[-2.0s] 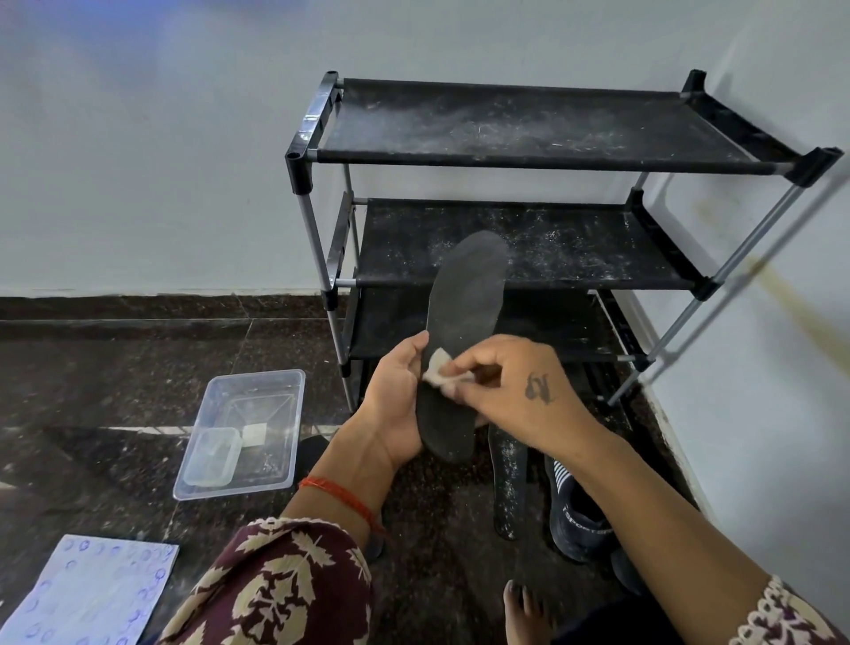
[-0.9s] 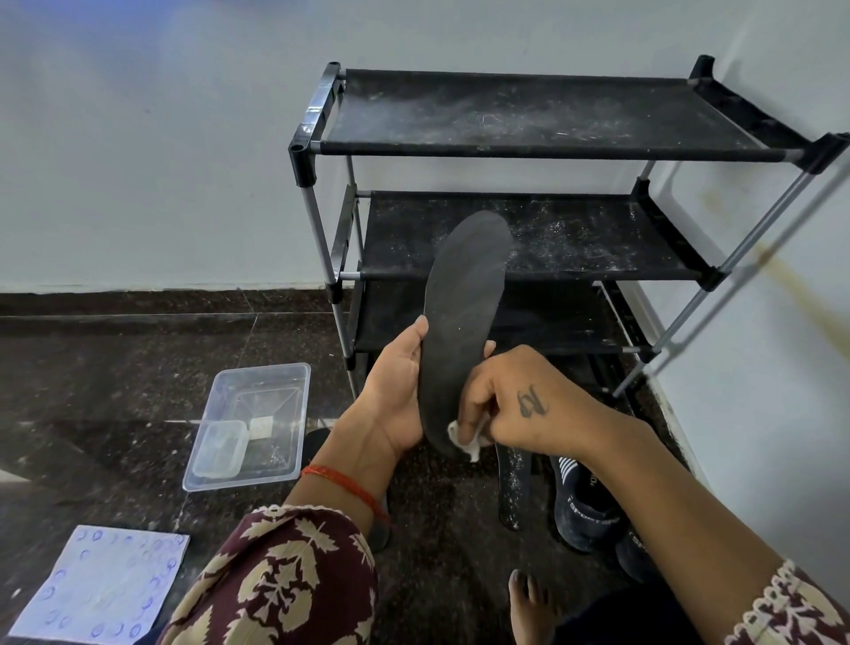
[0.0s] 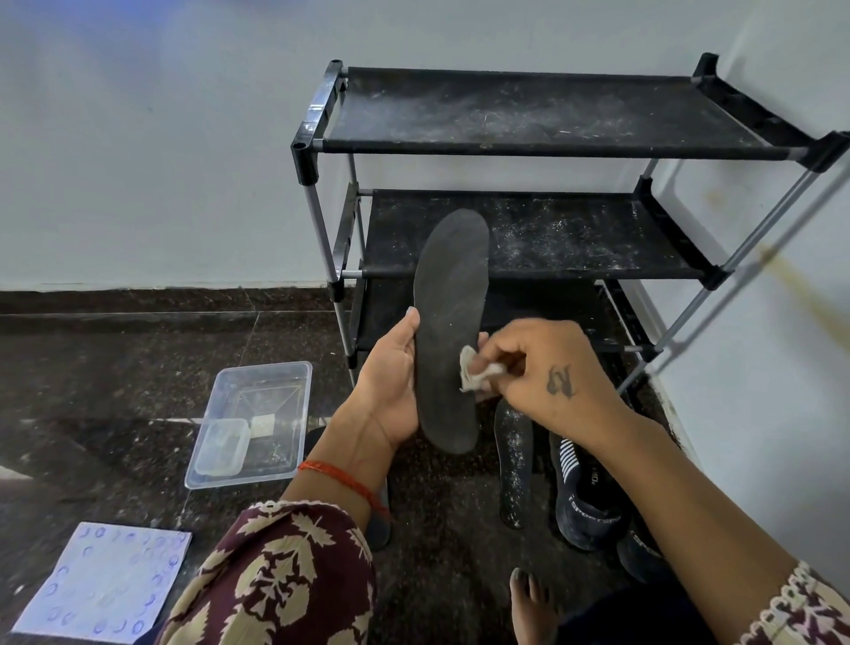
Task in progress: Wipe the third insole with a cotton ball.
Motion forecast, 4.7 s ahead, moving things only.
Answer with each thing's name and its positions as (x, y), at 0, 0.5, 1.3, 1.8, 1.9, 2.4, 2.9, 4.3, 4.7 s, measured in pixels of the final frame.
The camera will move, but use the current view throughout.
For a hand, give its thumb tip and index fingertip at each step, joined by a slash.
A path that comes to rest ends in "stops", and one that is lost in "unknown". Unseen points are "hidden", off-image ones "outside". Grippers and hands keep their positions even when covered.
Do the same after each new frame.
dark grey insole: (449, 330) (448, 332) (445, 332) (452, 329) (454, 329) (450, 332) (459, 319) (459, 312) (451, 321)
white cotton ball: (473, 371) (483, 436) (490, 390) (442, 394) (458, 384) (439, 409) (437, 384) (443, 372) (479, 435)
left hand: (420, 311)/(478, 323) (422, 310)/(480, 324) (425, 307)/(475, 317) (426, 312)/(478, 321) (426, 313)/(479, 320) (414, 310)/(481, 330) (427, 309)/(493, 336) (437, 316)/(482, 321) (413, 308)/(478, 321)
right hand: (482, 382)/(465, 376) (490, 425)/(469, 432) (500, 385)/(481, 384) (437, 400)/(432, 391) (456, 391)/(450, 382) (426, 414)/(427, 401) (433, 395)/(432, 374) (459, 384)/(447, 371) (490, 416)/(470, 430)

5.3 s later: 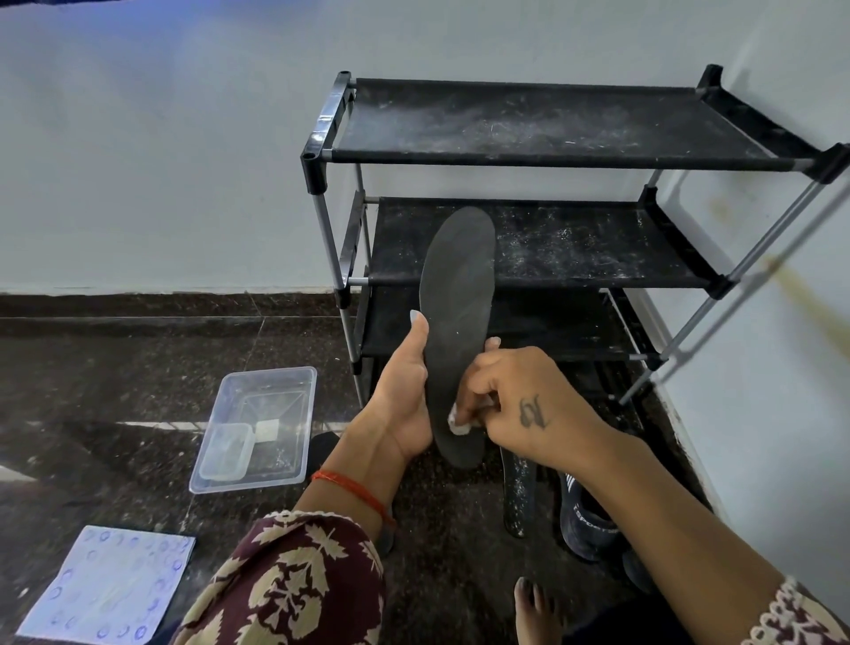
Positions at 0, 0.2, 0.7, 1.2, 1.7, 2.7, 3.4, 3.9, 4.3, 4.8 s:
dark grey insole: (456, 334) (445, 332) (439, 332) (451, 377) (455, 393) (461, 378) (452, 407) (462, 411) (470, 412) (460, 424)
white cotton ball: (458, 422) (497, 383) (493, 464) (424, 420) (491, 352) (432, 391) (440, 376) (453, 364) (476, 359) (442, 376)
left hand: (418, 313)/(488, 336) (410, 309)/(472, 322) (407, 310)/(466, 315) (411, 350)/(503, 400) (434, 352)/(492, 360) (423, 330)/(493, 381) (426, 333)/(487, 379) (441, 335)/(492, 347) (452, 344)/(508, 358) (433, 333)/(497, 372)
right hand: (474, 415)/(452, 421) (502, 382)/(491, 381) (494, 455)/(481, 460) (428, 428)/(419, 429) (501, 360)/(489, 349) (447, 400)/(425, 388) (451, 386)/(432, 378) (469, 374)/(450, 356) (487, 366)/(468, 359) (457, 377)/(442, 376)

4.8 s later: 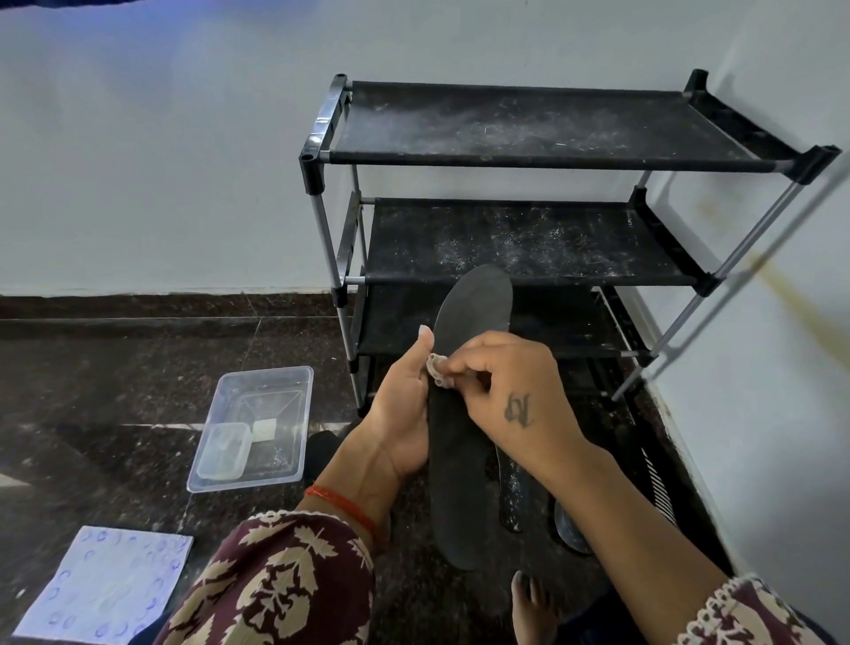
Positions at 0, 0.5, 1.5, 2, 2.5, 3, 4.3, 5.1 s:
dark grey insole: (456, 416) (459, 424) (464, 424) (459, 424) (468, 433) (462, 434) (455, 435) (450, 432)
white cotton ball: (438, 370) (435, 360) (478, 328) (448, 335) (458, 326) (529, 313) (460, 358) (503, 324)
left hand: (429, 329)/(491, 365) (444, 333)/(495, 349) (440, 327)/(514, 358) (431, 321)/(502, 343) (451, 325)/(509, 350) (455, 324)/(518, 364) (437, 320)/(509, 354) (431, 315)/(500, 347)
right hand: (452, 370)/(438, 370) (453, 357)/(436, 347) (485, 332)/(475, 323) (460, 341)/(448, 333) (472, 328)/(459, 306) (537, 308)/(526, 290) (468, 355)/(456, 346) (518, 329)/(502, 321)

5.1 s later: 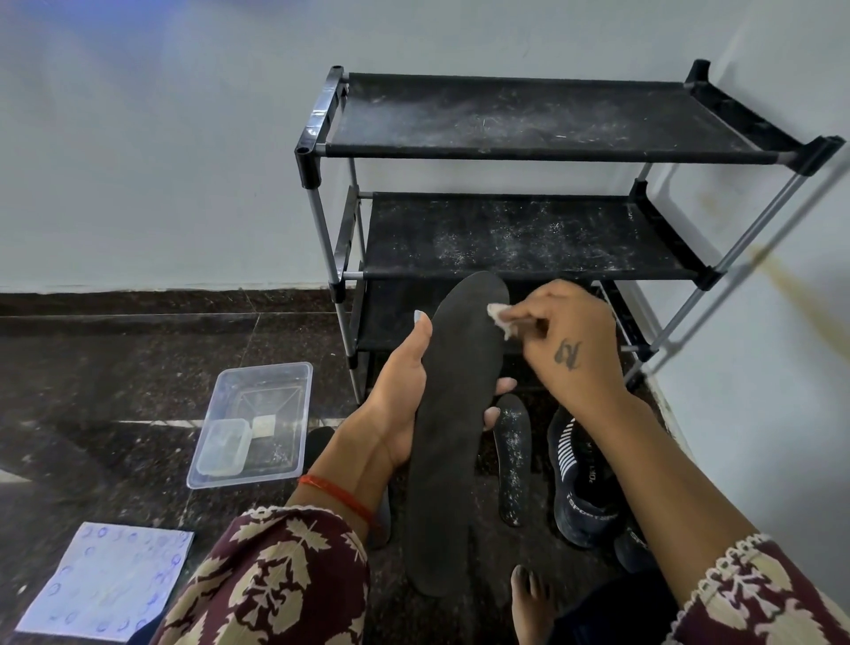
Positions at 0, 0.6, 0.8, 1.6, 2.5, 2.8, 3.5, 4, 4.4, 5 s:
white cotton ball: (502, 319) (480, 347) (503, 306) (454, 337) (494, 371) (470, 308) (511, 301) (445, 415) (446, 371) (475, 366)
left hand: (429, 310)/(498, 342) (428, 311)/(500, 344) (441, 315)/(516, 355) (414, 310)/(497, 341) (406, 310)/(474, 320) (429, 310)/(493, 316) (410, 308)/(473, 313) (377, 311)/(453, 318) (383, 310)/(455, 322) (385, 308)/(459, 318)
right hand: (517, 324)/(501, 316) (497, 347)/(475, 339) (510, 303)/(505, 289) (454, 340)/(448, 321) (519, 362)/(487, 359) (480, 308)/(464, 299) (514, 305)/(506, 286) (469, 398)/(434, 406) (450, 375)/(433, 366) (478, 367)/(468, 351)

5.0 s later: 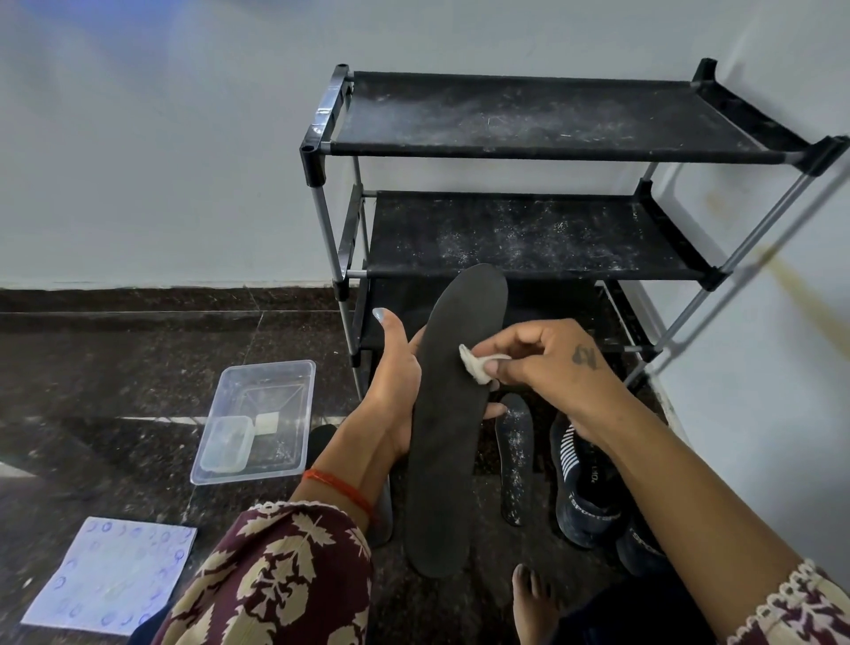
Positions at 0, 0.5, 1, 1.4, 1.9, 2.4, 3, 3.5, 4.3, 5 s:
dark grey insole: (448, 418) (463, 379) (458, 372) (455, 368) (461, 375) (461, 366) (457, 368) (455, 367) (448, 358) (454, 337)
white cotton ball: (478, 364) (483, 332) (476, 359) (448, 373) (459, 331) (489, 321) (479, 343) (481, 388) (482, 351) (431, 390)
left hand: (389, 306)/(463, 317) (437, 313)/(503, 346) (411, 311)/(476, 323) (398, 307)/(460, 328) (408, 305)/(469, 329) (419, 305)/(472, 327) (408, 299)/(471, 320) (406, 300)/(463, 319) (395, 297)/(452, 311) (423, 320)/(490, 344)
right hand: (482, 366)/(472, 350) (480, 332)/(469, 320) (491, 356)/(467, 350) (454, 368)/(434, 363) (462, 331)/(452, 315) (497, 322)/(487, 310) (491, 342)/(475, 334) (498, 385)/(468, 390) (483, 353)/(479, 343) (425, 391)/(416, 378)

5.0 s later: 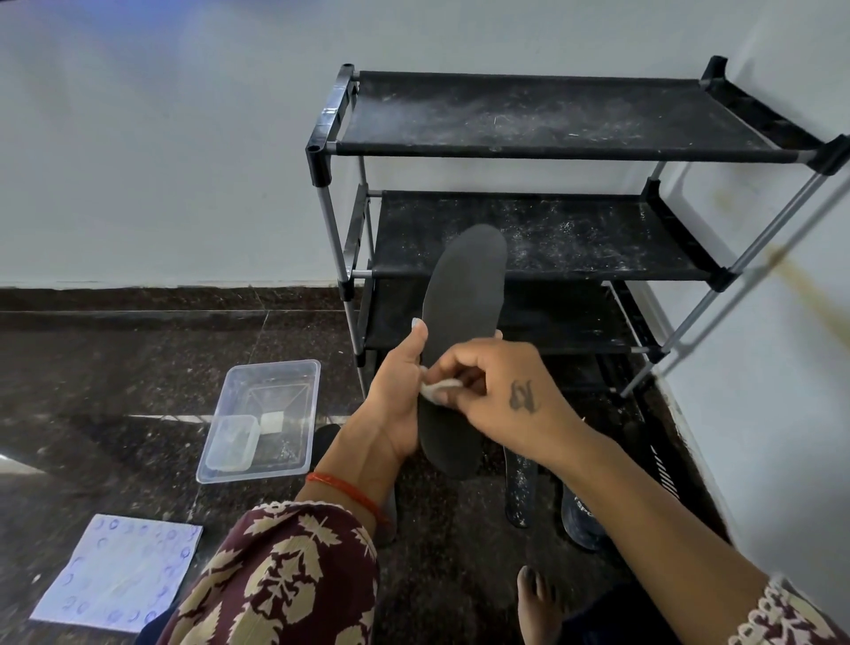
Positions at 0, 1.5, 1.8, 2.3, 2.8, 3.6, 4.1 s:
dark grey insole: (460, 338) (453, 343) (451, 345) (455, 341) (458, 338) (474, 316) (473, 314)
white cotton ball: (437, 391) (470, 373) (430, 410) (449, 389) (456, 387) (468, 369) (468, 353)
left hand: (429, 321)/(497, 345) (424, 314)/(485, 330) (423, 314)/(482, 331) (425, 315)/(484, 333) (423, 314)/(483, 331) (422, 309)/(484, 325) (439, 324)/(497, 334)
right hand: (431, 392)/(422, 379) (488, 377)/(467, 369) (432, 415)/(418, 400) (445, 392)/(434, 374) (458, 388)/(447, 376) (467, 369)/(461, 358) (465, 359)/(459, 338)

